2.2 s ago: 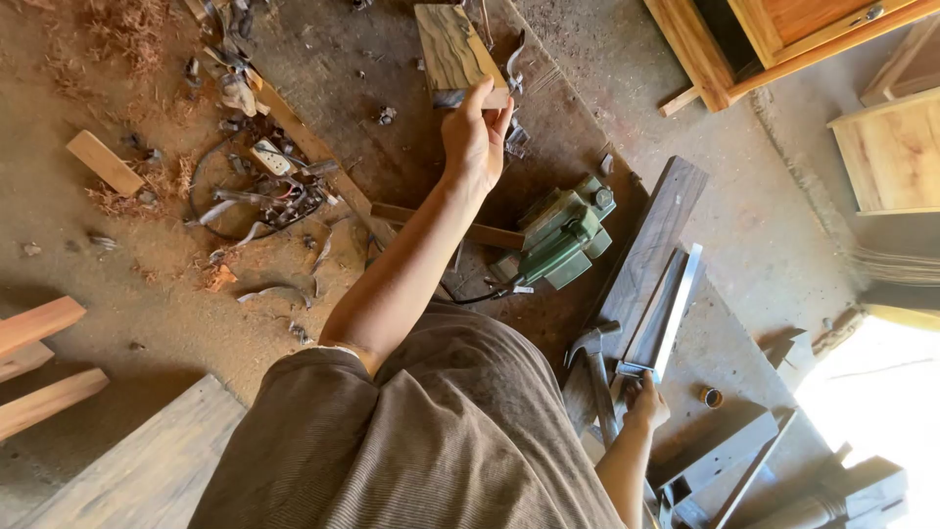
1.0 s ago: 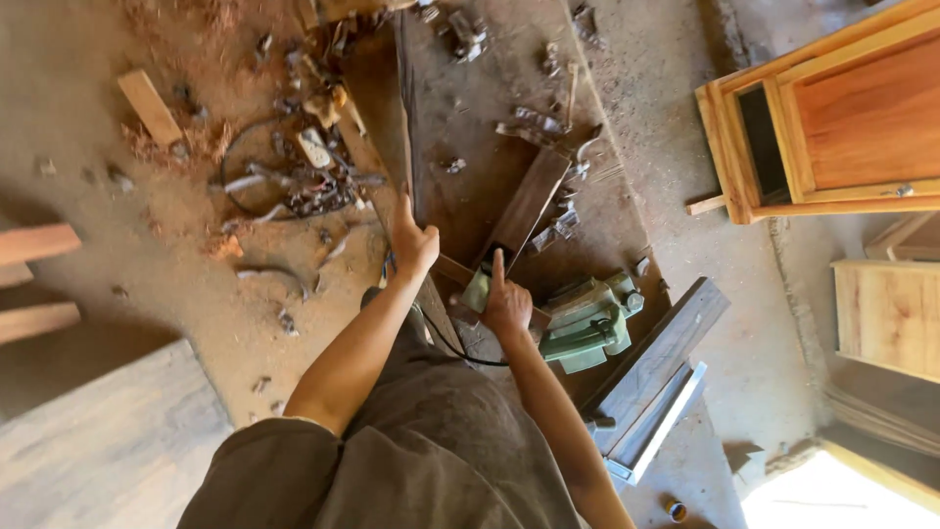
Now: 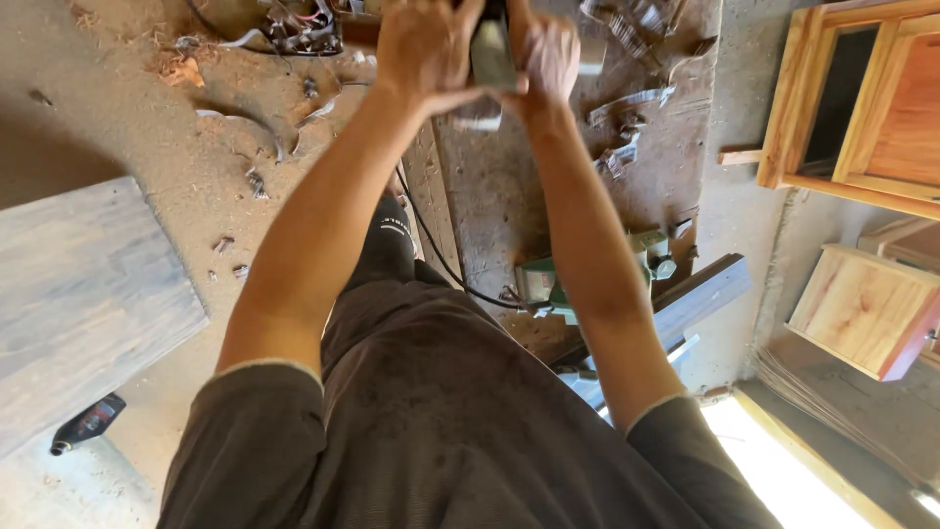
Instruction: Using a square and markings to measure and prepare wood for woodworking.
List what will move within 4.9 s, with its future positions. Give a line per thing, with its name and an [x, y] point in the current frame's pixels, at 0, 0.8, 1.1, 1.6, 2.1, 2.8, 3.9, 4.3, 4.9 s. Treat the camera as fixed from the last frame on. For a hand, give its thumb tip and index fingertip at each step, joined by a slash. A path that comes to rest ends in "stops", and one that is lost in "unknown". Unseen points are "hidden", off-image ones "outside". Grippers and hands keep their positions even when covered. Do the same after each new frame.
long wooden hand plane with crossbar: [489, 32] [492, 15] outside outside outside outside outside outside [614, 293]
right hand: [496, 46]/outside [492, 100]/[521, 16] [515, 90]/[523, 15] outside outside outside outside [539, 3]/outside [581, 364]/[574, 317]

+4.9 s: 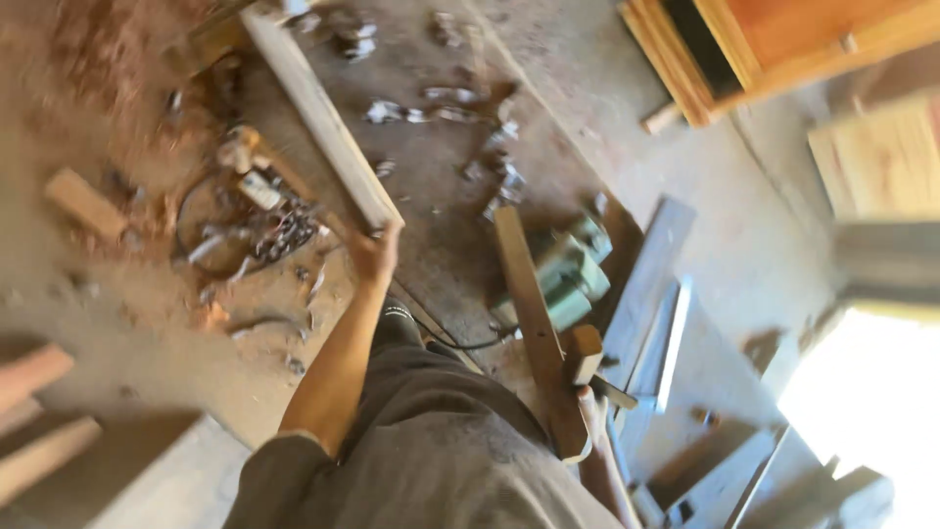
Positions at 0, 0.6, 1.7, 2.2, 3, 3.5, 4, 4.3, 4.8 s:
streaked wooden board: [323, 121] [705, 249] [734, 250] [734, 252] [760, 352] [781, 465] outside outside [906, 499]
long wooden hand plane with crossbar: [543, 338] [615, 425] [549, 407] [549, 411] [625, 346] [639, 349] stops
metal try square: [671, 353] [671, 353] [671, 353] [671, 353] [671, 353] [674, 371] [693, 384] [692, 373] [702, 395]
left hand: [402, 219]/[364, 202] [628, 269]/[624, 250] [673, 243]/[664, 235] [670, 245]/[660, 238] [618, 305]/[620, 277] [641, 379]/[634, 353] [653, 474]/[684, 430] [683, 500]/[708, 450] [734, 523]/[770, 472]
right hand: [580, 399]/[565, 361] [608, 485]/[571, 433] [565, 446]/[530, 434] [561, 445]/[533, 436] [559, 377]/[597, 366] [646, 393]/[652, 415] [665, 410]/[670, 408] [675, 403]/[682, 398] [710, 420]/[711, 416]

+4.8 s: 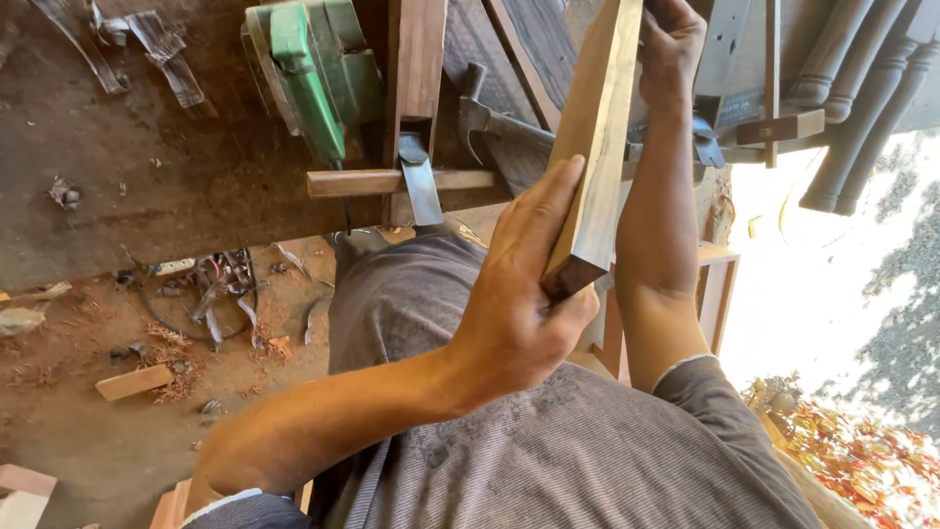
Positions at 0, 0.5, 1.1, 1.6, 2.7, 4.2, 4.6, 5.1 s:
streaked wooden board: [595, 132] [623, 123] [727, 114] [763, 155] [638, 447] [668, 54] [654, 55] [681, 91]
metal try square: outside [629, 5] outside outside [471, 51] [622, 139] [612, 149] [602, 156]
left hand: [577, 287]/[568, 159] [583, 275]/[568, 154] [606, 217]/[587, 108] [640, 186]/[575, 93] [587, 240]/[556, 160] [567, 60]/outside [565, 55]/outside [567, 69]/outside
right hand: [639, 3]/outside outside [608, 10]/outside [596, 79]/[593, 65] [571, 149]/[569, 132] [615, 205]/[618, 195] [594, 215]/[594, 210] [564, 218]/[584, 209]

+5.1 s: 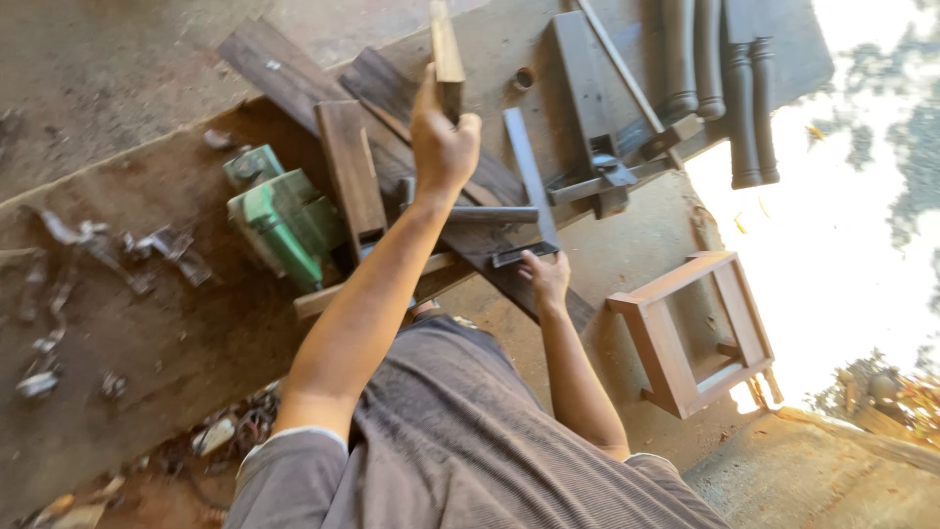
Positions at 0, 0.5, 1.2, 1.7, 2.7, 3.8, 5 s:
streaked wooden board: [445, 56] [258, 118] [172, 461] [227, 470] [227, 470] [227, 470] hidden
long wooden hand plane with crossbar: [354, 191] [354, 191] [443, 216] [530, 141] [291, 408] [182, 388] [171, 430]
metal try square: [533, 188] [554, 154] stops
left hand: [460, 117]/[429, 61] [277, 150]/[275, 121] [315, 354]/[288, 385] [337, 357]/[314, 390] [386, 349]/[340, 384] unknown
right hand: [527, 250]/[543, 241] [436, 269]/[455, 206] [488, 292]/[462, 226] [556, 152]/[555, 139] [367, 345]/[313, 362] [213, 368]/[164, 370] [260, 360]/[191, 381]

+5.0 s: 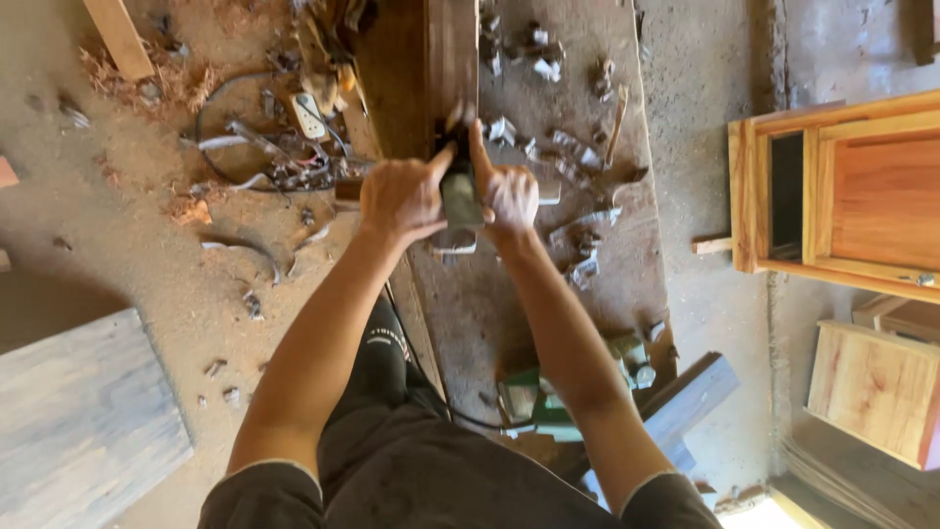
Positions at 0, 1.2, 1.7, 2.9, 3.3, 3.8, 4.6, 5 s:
streaked wooden board: hidden [502, 68] [837, 523] outside outside outside outside outside
long wooden hand plane with crossbar: [455, 103] [565, 248] [640, 226] [640, 257] stops
left hand: [472, 199]/[448, 150] [455, 204]/[447, 176] [629, 406]/[646, 373] [761, 514]/[754, 489] [764, 516]/[751, 489] [709, 482]/[707, 463] [727, 431]/[709, 395] [649, 438]/[662, 408]
right hand: [474, 192]/[485, 118] [517, 324]/[533, 291] [503, 375]/[543, 355] [438, 432]/[451, 431] [445, 441]/[456, 441] [452, 459]/[460, 461] [595, 497]/[597, 486] [652, 457]/[654, 432]

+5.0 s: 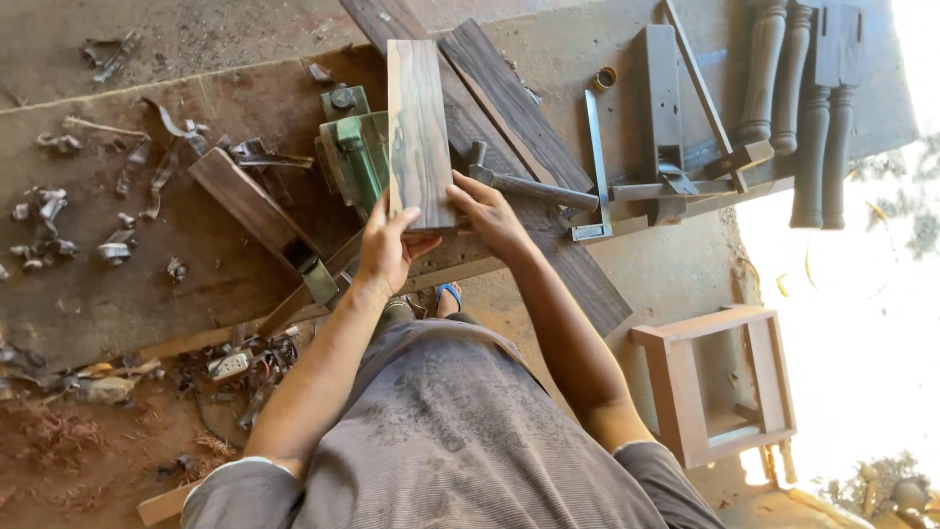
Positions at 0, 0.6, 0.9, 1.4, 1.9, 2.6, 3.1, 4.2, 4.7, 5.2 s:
streaked wooden board: [419, 135] [384, 106] [369, 100] [360, 94] [362, 95] [278, 309] [158, 401] [213, 442] stops
long wooden hand plane with crossbar: [261, 220] [261, 220] [261, 220] [261, 220] [261, 220] [261, 220] [261, 220] [247, 346] [231, 357] [153, 376]
left hand: [412, 211]/[403, 181] [378, 152]/[379, 136] [360, 128]/[366, 120] [349, 108]/[361, 106] [350, 103]/[363, 100] [202, 340]/[229, 285] [230, 350]/[209, 360] [382, 395]/[340, 406] [294, 371]/[240, 393] [176, 388]/[165, 404]
right hand: [450, 191]/[441, 177] [500, 276]/[496, 275] [487, 286]/[485, 284] [486, 292]/[486, 291] [483, 292]/[484, 290] [422, 243]/[428, 180] [295, 389]/[271, 360] [303, 391]/[244, 374] [276, 362]/[215, 365] [176, 390]/[106, 387]

